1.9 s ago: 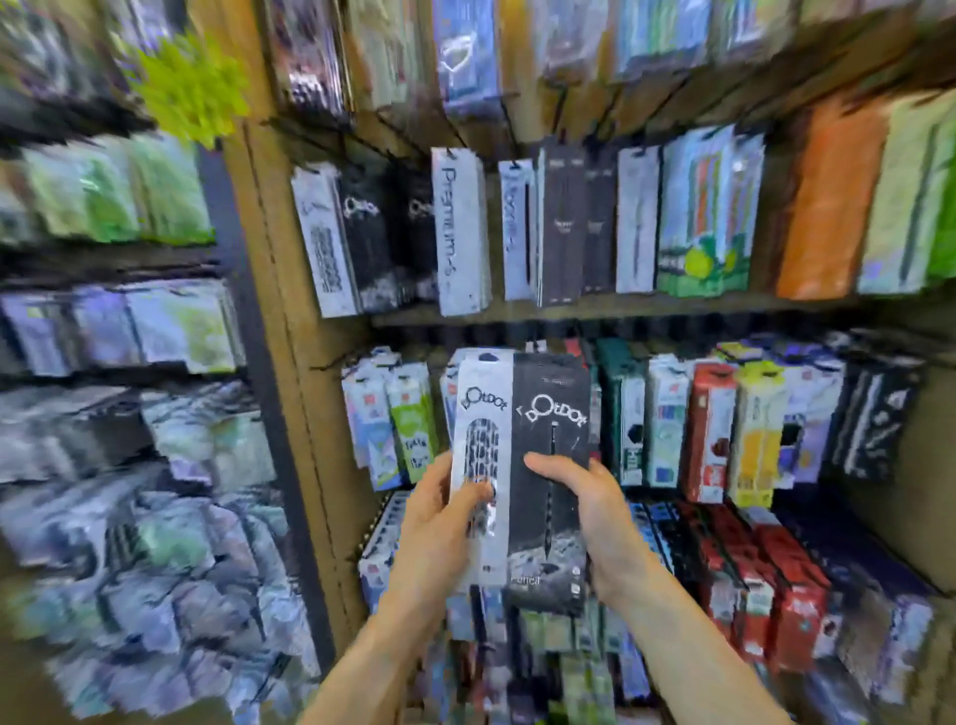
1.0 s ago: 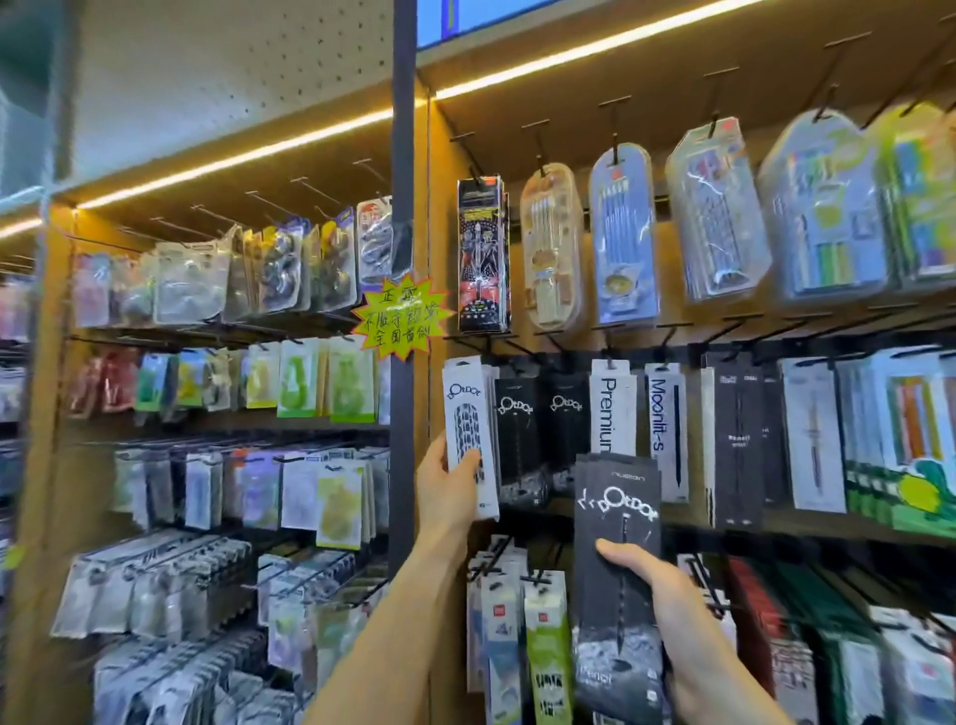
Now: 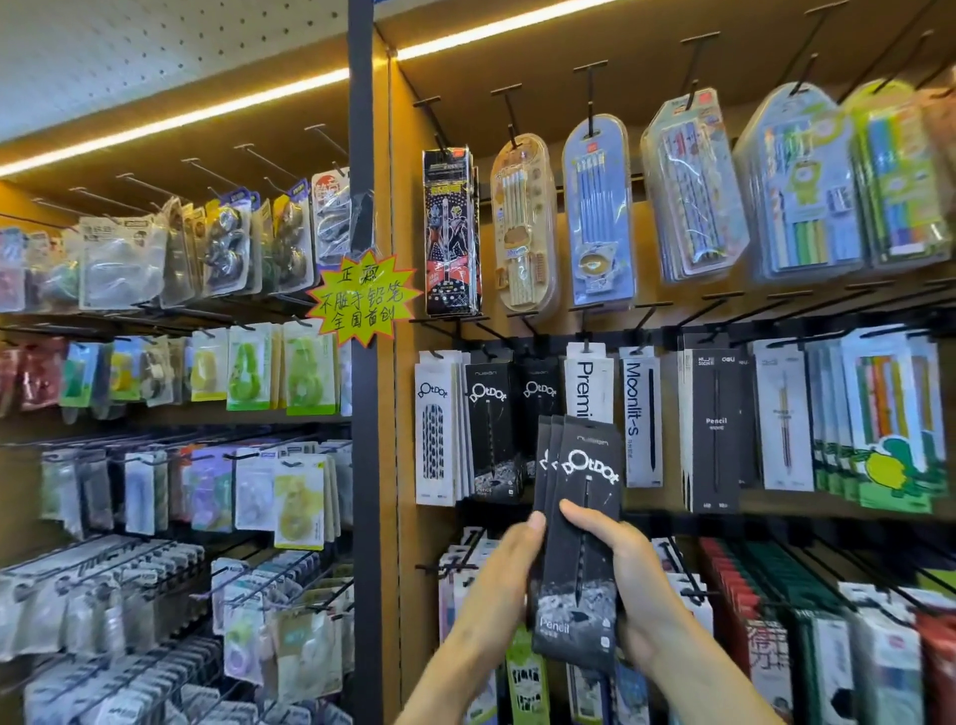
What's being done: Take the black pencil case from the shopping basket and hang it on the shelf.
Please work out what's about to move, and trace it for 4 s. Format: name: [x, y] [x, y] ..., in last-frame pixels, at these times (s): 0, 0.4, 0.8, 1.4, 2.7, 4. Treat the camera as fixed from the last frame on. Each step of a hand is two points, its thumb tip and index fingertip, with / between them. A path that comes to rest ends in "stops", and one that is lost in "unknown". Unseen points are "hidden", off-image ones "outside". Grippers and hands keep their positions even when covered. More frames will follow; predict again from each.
black Dotdot pencil box: [580, 538] [548, 518] [548, 437] [530, 429] hidden hidden
black Dotdot pencil box: hidden hidden [476, 491] [472, 474] [531, 428] hidden
black Dotdot pencil box: hidden hidden hidden hidden [454, 469] [532, 436]
left hand: [540, 508]/[556, 516] [523, 510]/[522, 497] [489, 526]/[445, 477] [484, 511]/[452, 459] [453, 488]/[455, 474] [526, 455]/[511, 447]
right hand: [558, 505]/[541, 506] [527, 487]/[538, 475] [534, 411]/[540, 390] [508, 402]/[518, 424] [541, 407]/[549, 412] [537, 419]/[540, 378]

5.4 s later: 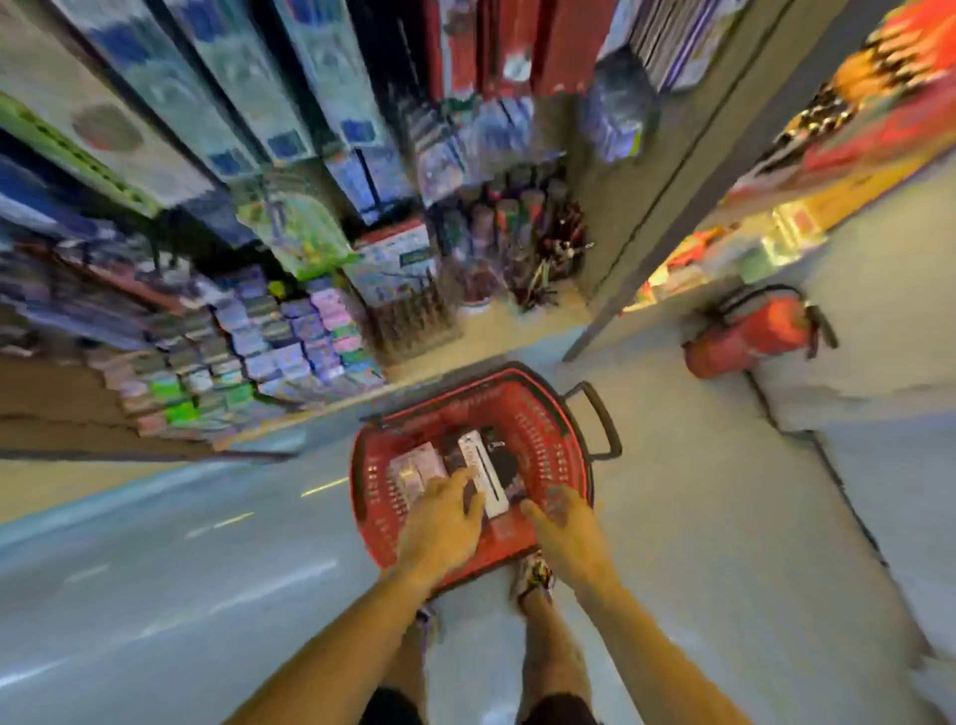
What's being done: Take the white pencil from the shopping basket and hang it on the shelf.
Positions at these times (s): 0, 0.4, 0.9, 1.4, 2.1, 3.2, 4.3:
black Dotdot pencil box: [506, 466] [506, 466] [500, 458] [493, 453] [348, 321] hidden hidden
left hand: [481, 487]/[474, 466] [493, 470]/[491, 444] [496, 474]/[497, 448] [485, 470]/[486, 444] [348, 400]/[387, 325] unknown
right hand: [520, 506]/[533, 495] [504, 464]/[513, 467] [499, 464]/[520, 455] [489, 464]/[510, 452] [325, 348]/[371, 302] unknown

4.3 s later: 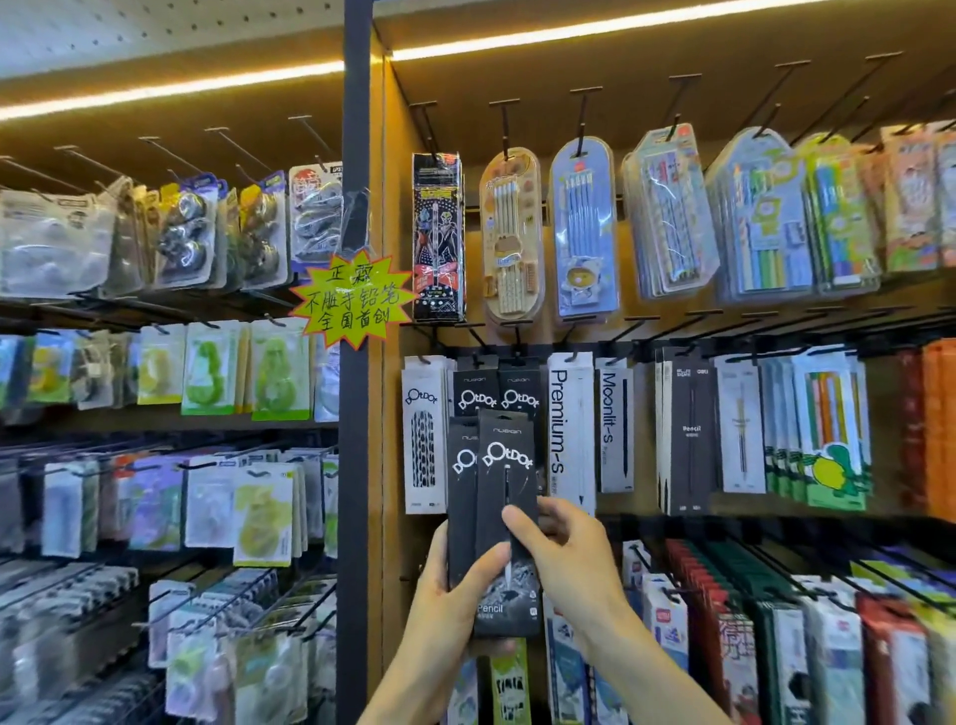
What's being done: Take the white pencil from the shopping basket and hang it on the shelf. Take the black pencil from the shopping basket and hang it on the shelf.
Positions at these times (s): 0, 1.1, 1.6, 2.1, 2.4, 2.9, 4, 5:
black Dotdot pencil box: [508, 523] [520, 440] hidden hidden hidden hidden hidden hidden
black Dotdot pencil box: [463, 516] [479, 513] [523, 440] stops
left hand: [512, 540]/[488, 509] [485, 538]/[482, 510] [527, 468]/[525, 448] [521, 476]/[486, 435] [511, 494]/[496, 445] [572, 617]/[555, 566] unknown
right hand: [507, 507]/[510, 506] [534, 440]/[550, 442] [520, 429]/[542, 383] [511, 431]/[523, 381] [520, 433]/[532, 376] [589, 585]/[613, 523] unknown

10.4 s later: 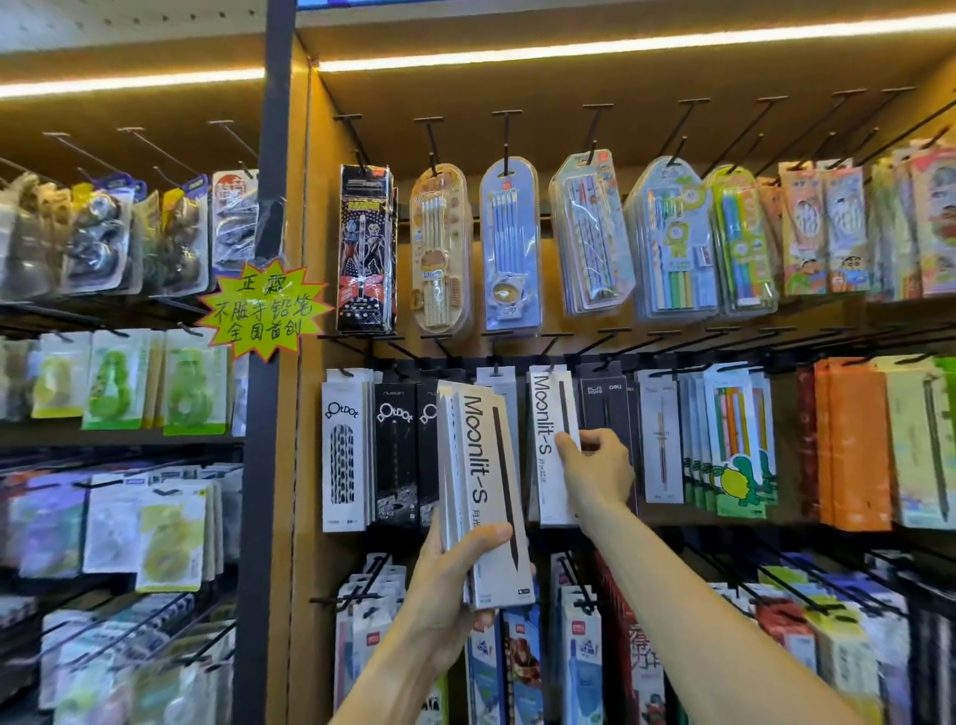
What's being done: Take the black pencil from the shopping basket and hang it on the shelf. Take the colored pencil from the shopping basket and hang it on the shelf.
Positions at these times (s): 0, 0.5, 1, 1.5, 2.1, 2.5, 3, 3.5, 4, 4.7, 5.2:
white Moonlit-s pencil box: [556, 445] [554, 417] hidden hidden hidden hidden hidden hidden hidden hidden hidden
white Moonlit-s pencil box: [494, 496] [528, 511] [565, 444] [549, 441] hidden hidden hidden hidden hidden hidden hidden
white Moonlit-s pencil box: hidden hidden [494, 505] [490, 499] [555, 468] [560, 440] [548, 441] hidden hidden hidden hidden
white Moonlit-s pencil box: hidden hidden hidden [455, 474] [510, 489] [492, 482] [500, 487] [559, 446] [553, 443] [530, 417] [530, 417]
left hand: [522, 541]/[495, 515] [549, 545]/[524, 499] [516, 516]/[493, 499] [475, 497]/[486, 497] [520, 501]/[513, 488] [497, 490]/[487, 485] [500, 535]/[501, 494] [572, 493]/[542, 454] [553, 519]/[529, 464] outside outside
right hand: [563, 431]/[574, 437] [487, 501]/[537, 471] [543, 436]/[566, 401] [530, 441]/[552, 411] [530, 447]/[562, 415] [537, 419]/[566, 383] [538, 428]/[557, 415] [536, 440]/[565, 401] [532, 439]/[552, 406] outside outside

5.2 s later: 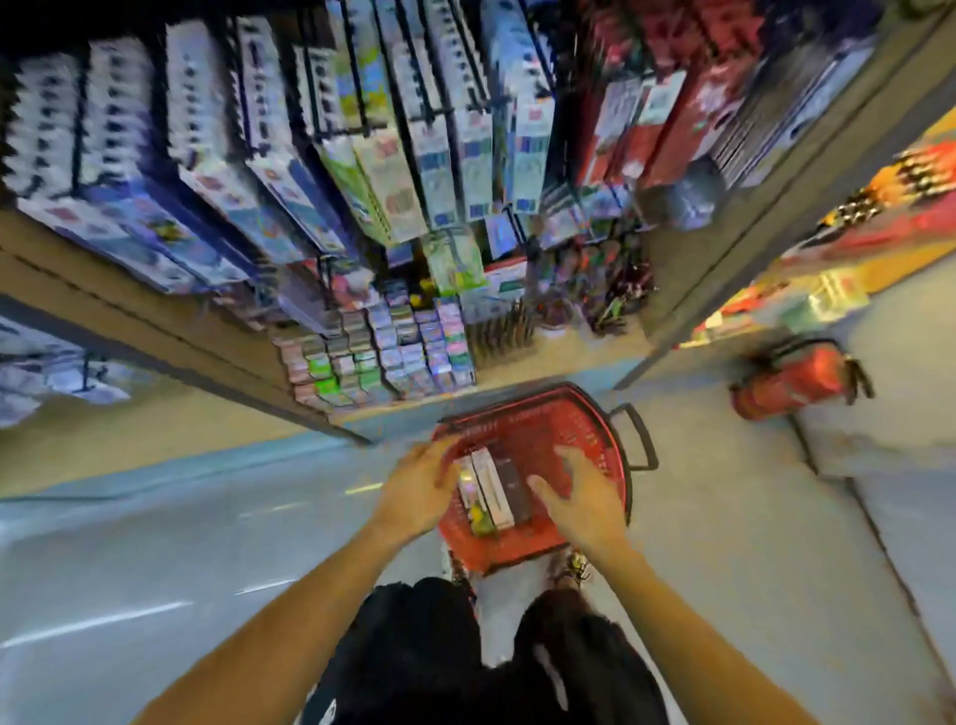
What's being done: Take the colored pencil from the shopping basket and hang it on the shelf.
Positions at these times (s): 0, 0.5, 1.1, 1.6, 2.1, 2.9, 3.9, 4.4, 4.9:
dark grey Deli pencil box: [512, 487] [512, 487] [512, 487] [513, 486] [539, 473] hidden hidden hidden hidden
left hand: [456, 465]/[453, 440] [513, 478]/[517, 462] [506, 482]/[511, 466] [501, 481]/[507, 461] [519, 463]/[511, 449] unknown
right hand: [528, 482]/[552, 453] [530, 479]/[536, 476] [506, 484]/[514, 485] [503, 483]/[519, 482] [531, 464]/[529, 470] unknown

